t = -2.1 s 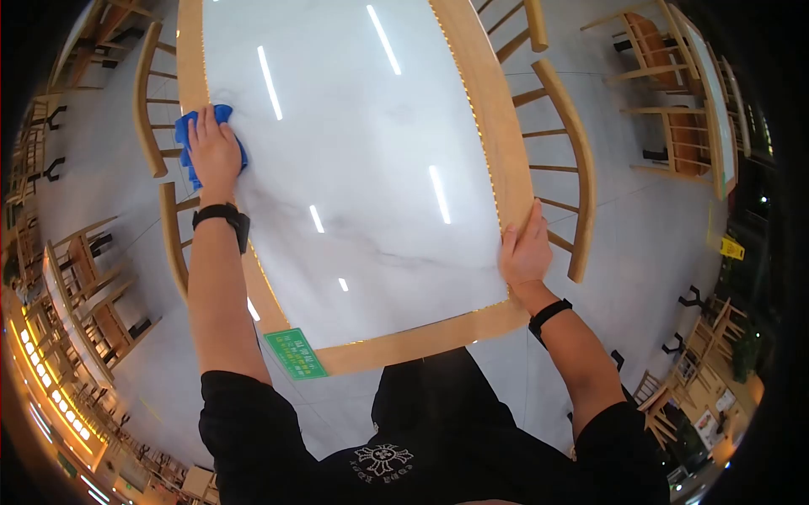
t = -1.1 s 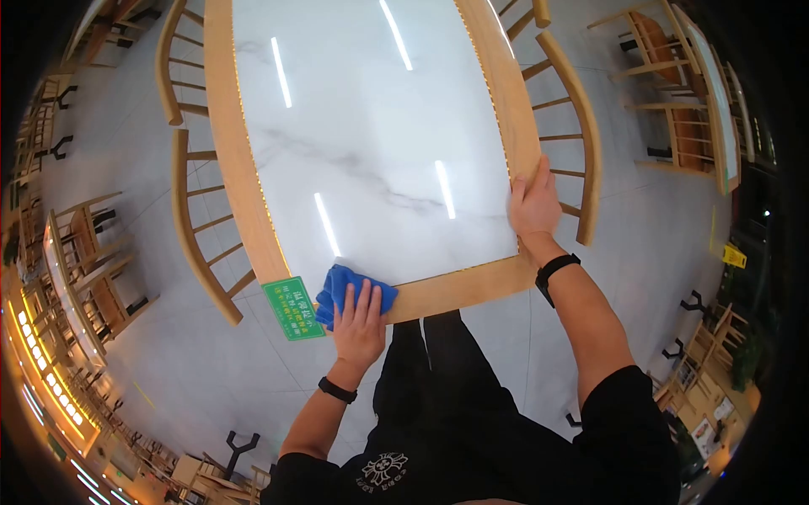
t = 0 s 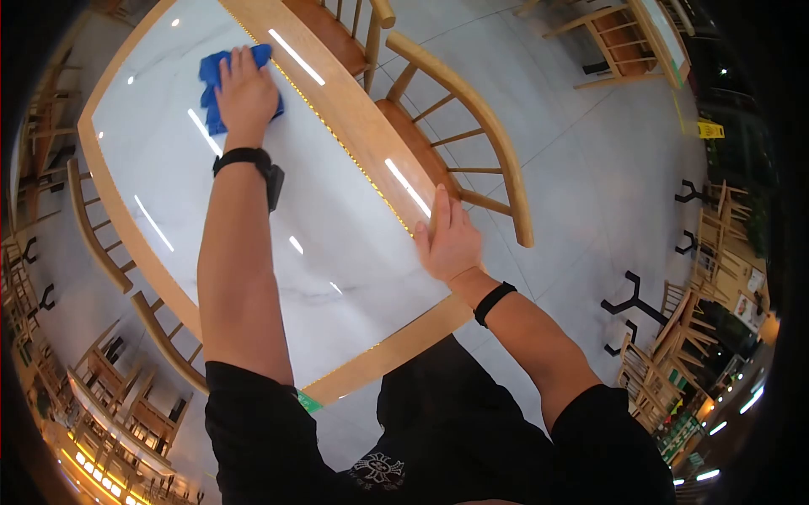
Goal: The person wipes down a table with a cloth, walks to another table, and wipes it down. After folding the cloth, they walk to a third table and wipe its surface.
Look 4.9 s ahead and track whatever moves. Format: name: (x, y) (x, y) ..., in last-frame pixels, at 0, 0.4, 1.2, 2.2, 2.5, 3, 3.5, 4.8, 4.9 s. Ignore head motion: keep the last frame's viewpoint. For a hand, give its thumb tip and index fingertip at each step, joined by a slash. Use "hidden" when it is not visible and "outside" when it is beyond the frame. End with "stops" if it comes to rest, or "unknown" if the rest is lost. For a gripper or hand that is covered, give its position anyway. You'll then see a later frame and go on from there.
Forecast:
blue cleaning cloth: (239, 87) (339, 143) (435, 303) (245, 368) (188, 314) (235, 346) (183, 295) (339, 121) (345, 138)
left hand: (264, 68)/(249, 46) (377, 162)/(380, 126) (467, 323)/(478, 310) (257, 358)/(235, 345) (195, 300)/(175, 287) (256, 337)/(229, 328) (192, 278)/(172, 267) (379, 141)/(384, 109) (382, 160)/(389, 127)

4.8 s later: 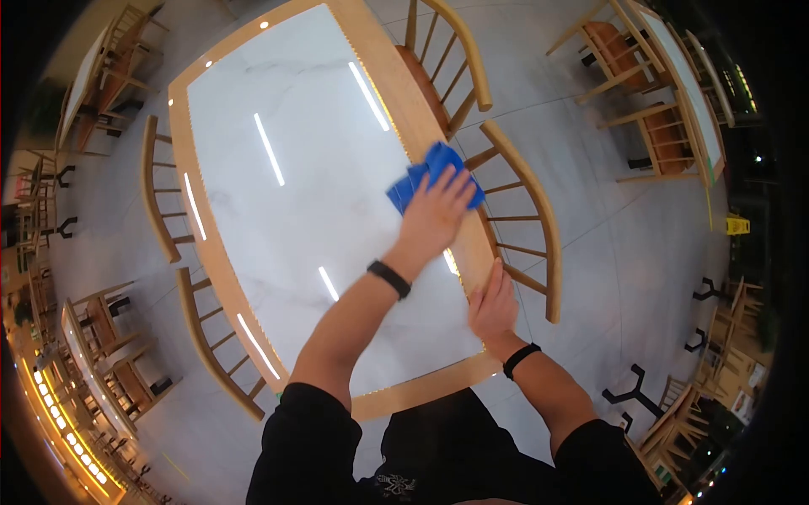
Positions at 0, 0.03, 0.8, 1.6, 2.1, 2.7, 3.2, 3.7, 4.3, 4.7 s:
blue cleaning cloth: (434, 184) (436, 200) (371, 228) (343, 179) (374, 384) (277, 266) (224, 197) (249, 299) (307, 416) (324, 437)
left hand: (461, 210)/(472, 185) (461, 226)/(472, 201) (383, 256)/(402, 233) (364, 194)/(367, 164) (396, 398)/(396, 378) (298, 268)/(289, 241) (236, 187)/(224, 168) (264, 297)/(250, 276) (326, 416)/(307, 406) (345, 440)/(327, 430)

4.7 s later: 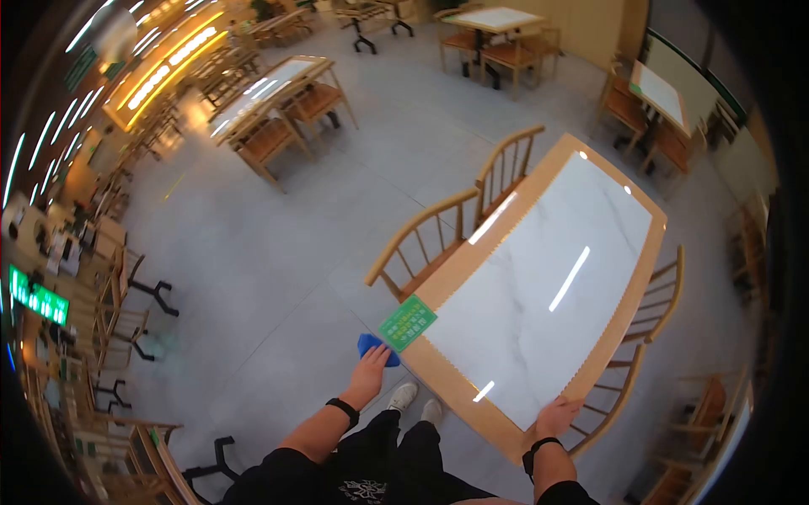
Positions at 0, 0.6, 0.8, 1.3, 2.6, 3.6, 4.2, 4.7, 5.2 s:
blue cleaning cloth: (377, 350) (312, 502) (331, 503) (276, 414) (265, 289) (282, 167) (300, 136) (324, 69) (324, 57)
left hand: (379, 369)/(388, 350) (306, 498)/(311, 496) (327, 494)/(332, 497) (269, 408)/(271, 400) (262, 288)/(266, 292) (283, 161)/(287, 162) (300, 131)/(302, 133) (324, 67)/(327, 65) (322, 56)/(323, 56)
right hand: (568, 399)/(585, 400) (523, 377)/(535, 371) (468, 383)/(477, 377) (448, 359)/(450, 365) (388, 206)/(394, 217) (380, 170)/(376, 174) (399, 79)/(398, 84) (405, 94)/(402, 97) (402, 69)/(400, 71)

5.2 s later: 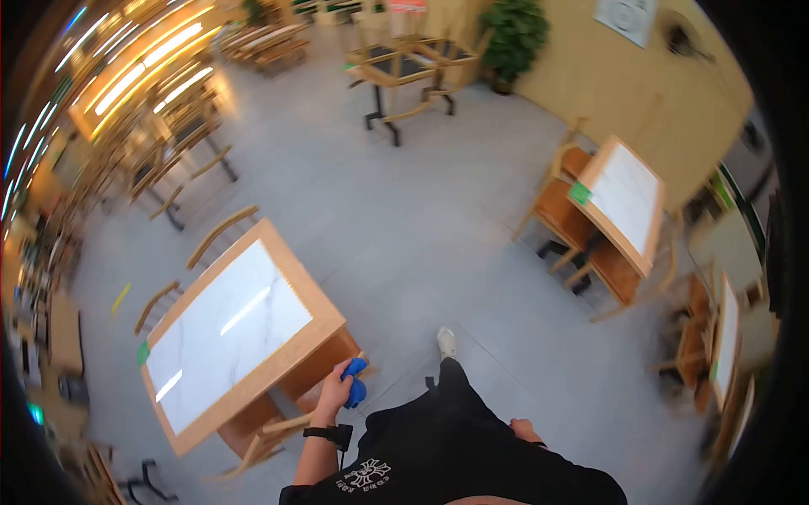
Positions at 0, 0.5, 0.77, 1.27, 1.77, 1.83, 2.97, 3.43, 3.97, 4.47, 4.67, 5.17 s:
blue cleaning cloth: (354, 381) (353, 363) (354, 362) (308, 283) (291, 308) (296, 315) (303, 317) (269, 364) (244, 388) (297, 335) (310, 324) (282, 355)
left hand: (350, 377)/(349, 361) (344, 360)/(336, 349) (345, 359)/(335, 351) (301, 282)/(292, 276) (288, 303)/(278, 304) (293, 310)/(282, 314) (301, 304)/(293, 321) (266, 354)/(258, 366) (240, 378)/(233, 391) (295, 324)/(287, 340) (307, 312)/(300, 328) (280, 345)/(272, 358)
right hand: (510, 421)/(506, 428) (506, 270)/(510, 276) (465, 236)/(468, 245) (459, 238)/(468, 241) (380, 206)/(386, 206) (361, 204)/(368, 204) (233, 252)/(241, 246) stops

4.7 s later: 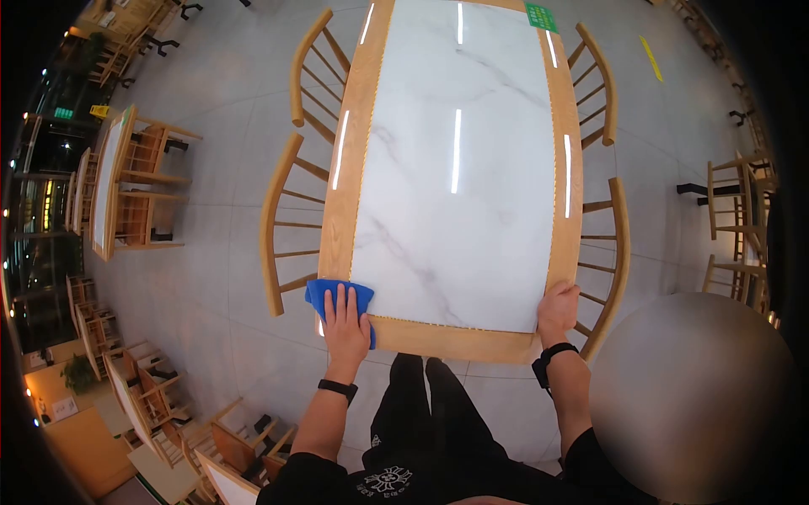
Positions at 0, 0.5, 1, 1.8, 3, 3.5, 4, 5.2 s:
blue cleaning cloth: (340, 307) (339, 238) (348, 156) (328, 308) (387, 86) (385, 182) (390, 314) (483, 144)
left hand: (362, 314)/(351, 290) (357, 245)/(349, 219) (366, 158)/(359, 135) (354, 313)/(336, 288) (405, 84)/(399, 69) (402, 193)/(403, 166) (403, 333)/(409, 307) (500, 160)/(503, 136)

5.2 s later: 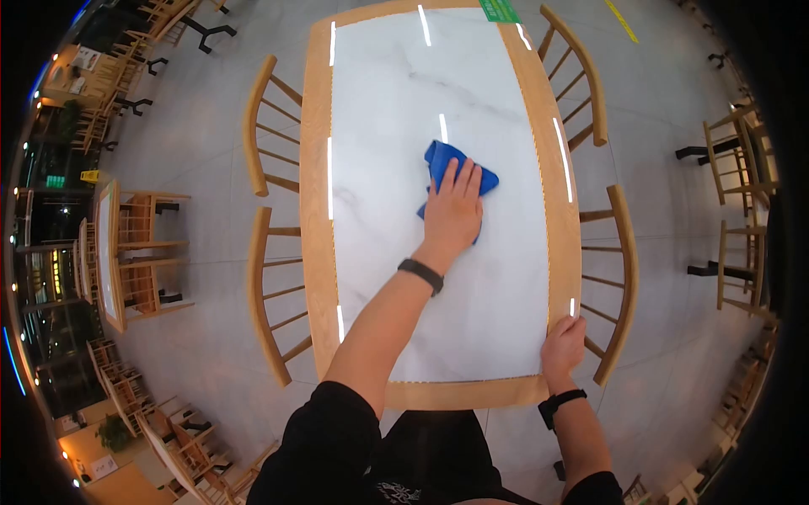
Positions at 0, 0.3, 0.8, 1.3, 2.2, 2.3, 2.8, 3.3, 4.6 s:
blue cleaning cloth: (456, 184) (485, 312) (501, 387) (553, 143) (562, 293) (551, 295) (568, 190) (380, 123) (490, 160)
left hand: (478, 199)/(477, 170) (497, 338)/(508, 311) (485, 402)/(507, 404) (555, 157)/(573, 143) (560, 323)/(580, 307) (549, 327)/(572, 310) (571, 215)/(586, 187) (402, 125)/(391, 103) (520, 177)/(508, 145)

